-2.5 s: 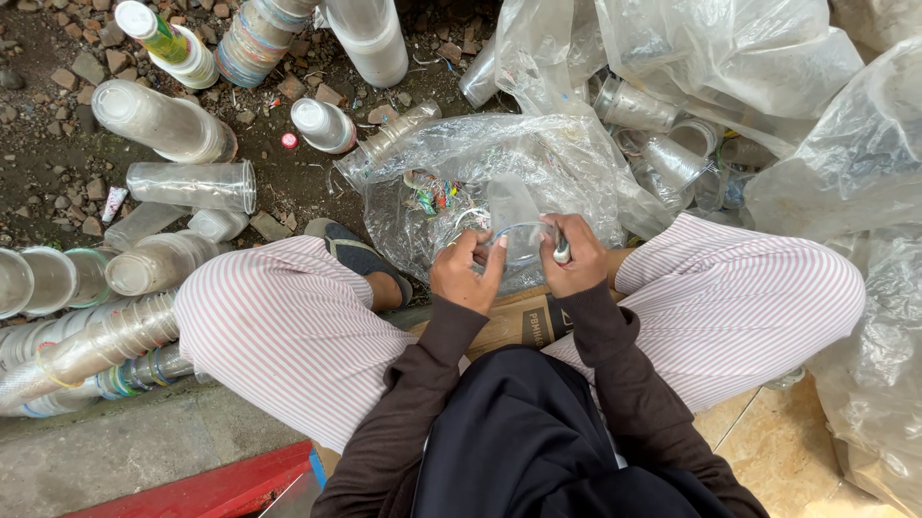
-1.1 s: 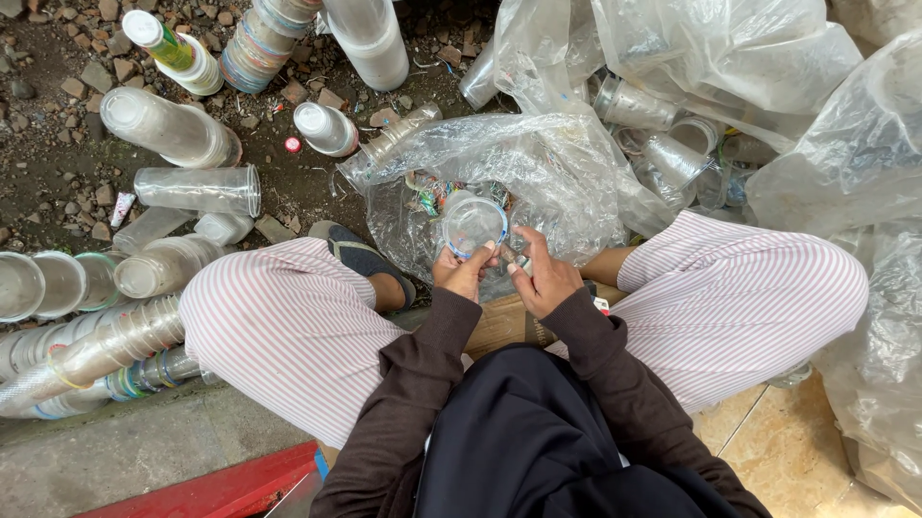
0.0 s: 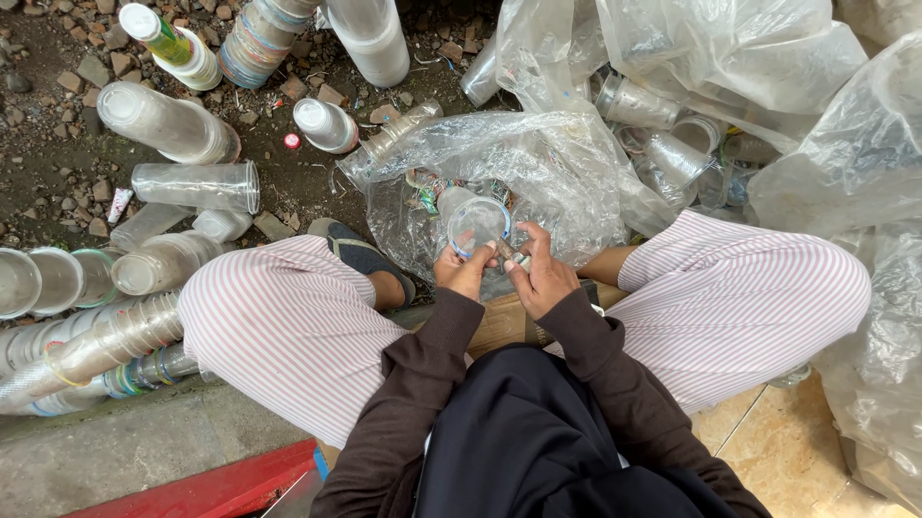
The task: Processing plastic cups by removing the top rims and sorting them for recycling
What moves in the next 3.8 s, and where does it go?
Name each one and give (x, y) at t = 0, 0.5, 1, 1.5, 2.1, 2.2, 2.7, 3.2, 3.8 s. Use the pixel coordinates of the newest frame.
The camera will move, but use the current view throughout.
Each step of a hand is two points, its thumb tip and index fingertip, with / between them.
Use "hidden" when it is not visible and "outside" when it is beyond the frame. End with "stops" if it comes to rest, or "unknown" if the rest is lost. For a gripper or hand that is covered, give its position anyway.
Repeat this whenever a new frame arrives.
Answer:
clear plastic cup with pale rim: (473, 222) (472, 222) (472, 224) (467, 221) (454, 227) (462, 223) (464, 246) (45, 404) (185, 363)
red and white utility knife: (536, 269) (540, 271) (573, 257) (544, 272) (554, 242) (547, 247) (541, 263) (569, 271) (597, 267)
left hand: (494, 245)/(476, 235) (495, 251)/(494, 245) (495, 253)/(495, 250) (493, 252)/(494, 252) (475, 262)/(473, 264) (486, 261)/(482, 260) (493, 244)/(453, 220) (27, 387)/outside (175, 357)/(141, 369)
right hand: (513, 264)/(522, 226) (507, 266)/(504, 243) (543, 236)/(540, 215) (508, 266)/(513, 241) (535, 230)/(547, 191) (510, 248)/(529, 201) (518, 255)/(529, 219) (550, 244)/(560, 223) (589, 231)/(597, 208)

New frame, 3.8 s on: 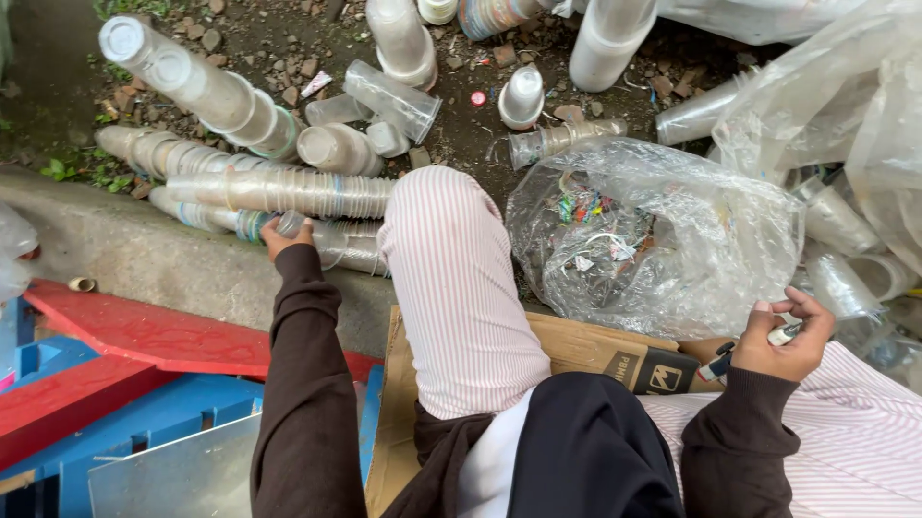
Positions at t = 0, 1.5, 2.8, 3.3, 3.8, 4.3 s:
red and white utility knife: (756, 347) (834, 330) (872, 385) (759, 356) (703, 376) (687, 347)
clear plastic cup with blue rim: hidden (893, 264) (740, 294) (724, 308) (653, 245) (647, 244)
clear plastic cup: hidden hidden (890, 316) (914, 296) stops
left hand: (306, 224)/(278, 219) (503, 244)/(461, 171) (724, 349)/(758, 243) (730, 332)/(773, 259) (647, 256)/(624, 230) (663, 270)/(630, 250)
right hand: (766, 310)/(792, 292) (908, 306)/(906, 313) outside (749, 312)/(758, 310) (693, 334)/(703, 319) (702, 332)/(680, 306)

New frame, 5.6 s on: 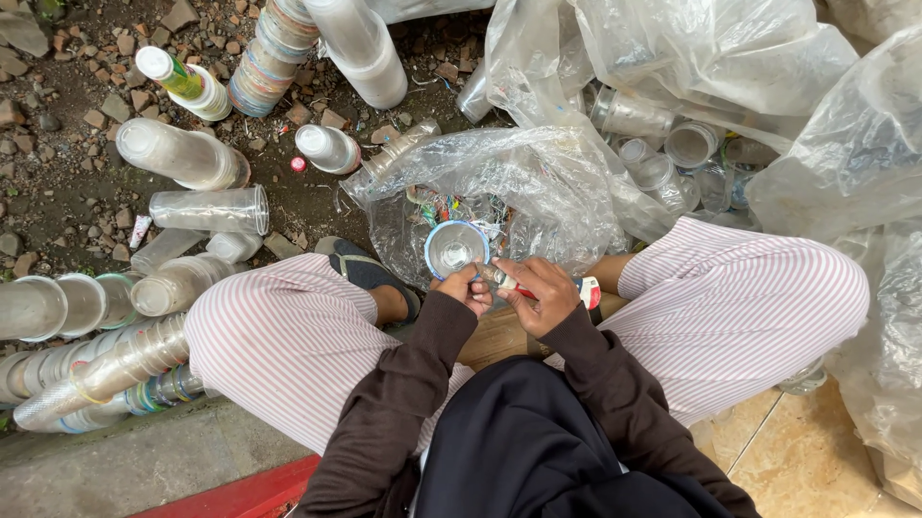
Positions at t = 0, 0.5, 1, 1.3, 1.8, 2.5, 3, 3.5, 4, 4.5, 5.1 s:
red and white utility knife: (536, 288) (528, 290) (548, 268) (540, 277) (520, 286) (546, 273) (539, 276) (536, 278) (538, 288) (526, 284) (550, 271)
clear plastic cup with blue rim: (457, 252) (456, 260) (463, 262) (490, 260) (462, 240) (450, 248) (466, 259) (474, 267) (489, 256) (477, 264) (486, 273)
left hand: (483, 264)/(473, 270) (474, 277)/(468, 285) (470, 276)/(448, 270) (480, 263)/(451, 249) (463, 259)/(473, 273) (459, 273)/(468, 282) (474, 284)/(477, 293) (481, 288)/(470, 294) (492, 276)/(463, 260) (479, 274)/(480, 281) (474, 273)/(478, 284)
right hand: (499, 289)/(496, 263) (503, 285)/(496, 264) (525, 263)/(525, 245) (514, 261)/(521, 257) (499, 278)/(505, 272) (510, 267)/(523, 258) (508, 268)/(521, 255) (507, 271)/(520, 259) (512, 266)/(518, 271) (496, 285)/(508, 269) (517, 261)/(528, 255)

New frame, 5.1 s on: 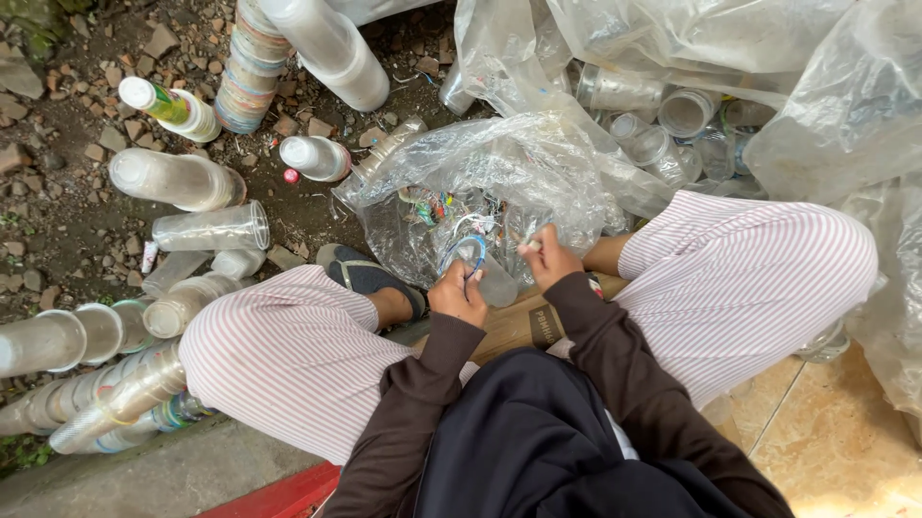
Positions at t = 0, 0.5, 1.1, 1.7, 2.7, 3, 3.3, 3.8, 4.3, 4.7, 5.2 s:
red and white utility knife: (550, 259) (523, 274) (536, 255) (530, 269) (524, 276) (547, 258) (521, 276) (552, 258) (525, 271) (526, 271) (544, 256)
clear plastic cup with blue rim: (481, 269) (471, 267) (485, 272) (479, 269) (470, 257) (481, 265) (469, 261) (474, 266) (470, 260) (470, 259) (466, 246)
left hand: (470, 271)/(475, 281) (487, 268)/(480, 280) (484, 274)/(468, 290) (486, 274)/(471, 287) (476, 269)/(478, 265) (481, 276)/(485, 281) (478, 271)/(481, 262) (478, 274)/(479, 283) stops
right hand: (516, 252)/(527, 245) (494, 274)/(502, 260) (513, 246)/(520, 238) (506, 263)/(491, 245) (493, 284)/(497, 244) (514, 256)/(526, 234) (492, 280)/(502, 261) (516, 253)/(528, 240) (498, 273)/(505, 250) (495, 272)/(491, 252) (526, 239)/(518, 237)

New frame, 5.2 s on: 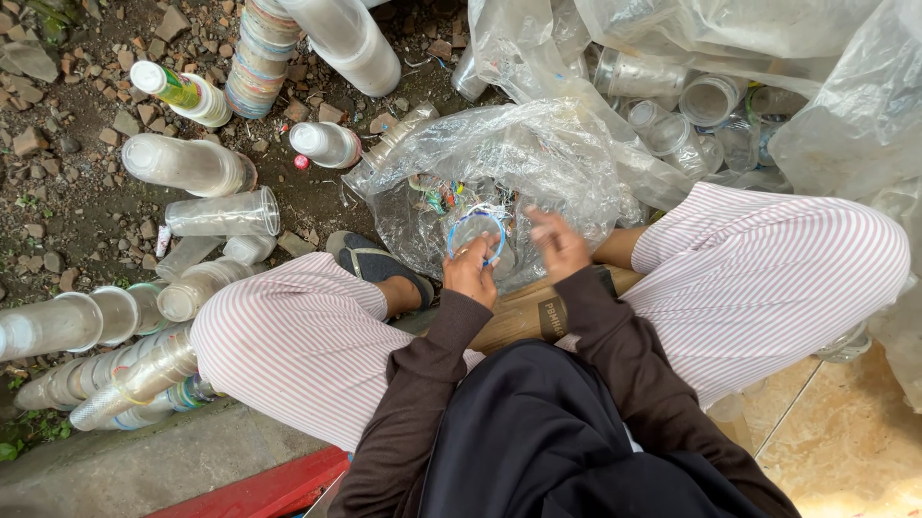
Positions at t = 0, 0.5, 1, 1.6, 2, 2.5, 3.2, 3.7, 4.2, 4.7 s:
red and white utility knife: (555, 248) (538, 266) (535, 266) (531, 269) (538, 266) (546, 266) (528, 284) (529, 275) (524, 280) (530, 271)
clear plastic cup with blue rim: (475, 237) (472, 245) (477, 250) (470, 247) (473, 246) (488, 239) (446, 225) (462, 232) (464, 240) (469, 245)
left hand: (494, 260)/(490, 269) (490, 258)/(480, 272) (494, 266)/(480, 279) (488, 264)/(484, 251) (492, 258)/(491, 256) (499, 263)/(510, 262) (470, 248)/(463, 241) (472, 249)/(476, 264) (473, 257)/(470, 270) (483, 264)/(466, 271)
right hand: (536, 230)/(528, 228) (508, 270)/(506, 236) (506, 267)/(514, 244) (508, 268)/(505, 232) (515, 256)/(504, 235) (515, 242)/(525, 241) (512, 249)/(507, 238) (493, 273)/(503, 261) (494, 278)/(498, 239) (496, 279)/(508, 244)

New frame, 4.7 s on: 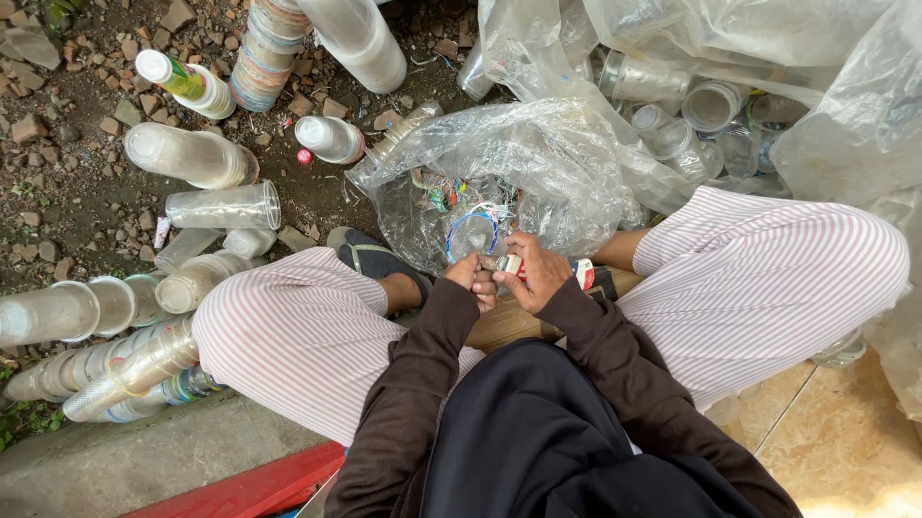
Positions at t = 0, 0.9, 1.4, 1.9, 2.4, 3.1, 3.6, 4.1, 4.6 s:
red and white utility knife: (533, 268) (541, 264) (532, 265) (531, 269) (538, 267) (540, 266) (539, 268) (540, 264) (553, 249)
left hand: (486, 259)/(469, 266) (504, 256)/(502, 258) (489, 260)/(488, 267) (486, 259)/(487, 264) (487, 253)/(491, 257) stops
right hand: (498, 275)/(512, 240) (513, 241)/(521, 240) (503, 268)/(509, 250) (503, 268)/(506, 252) (504, 267)/(497, 246) (508, 267)/(499, 246) (508, 271)/(501, 235) (505, 262)/(495, 242) (525, 242)/(515, 219)

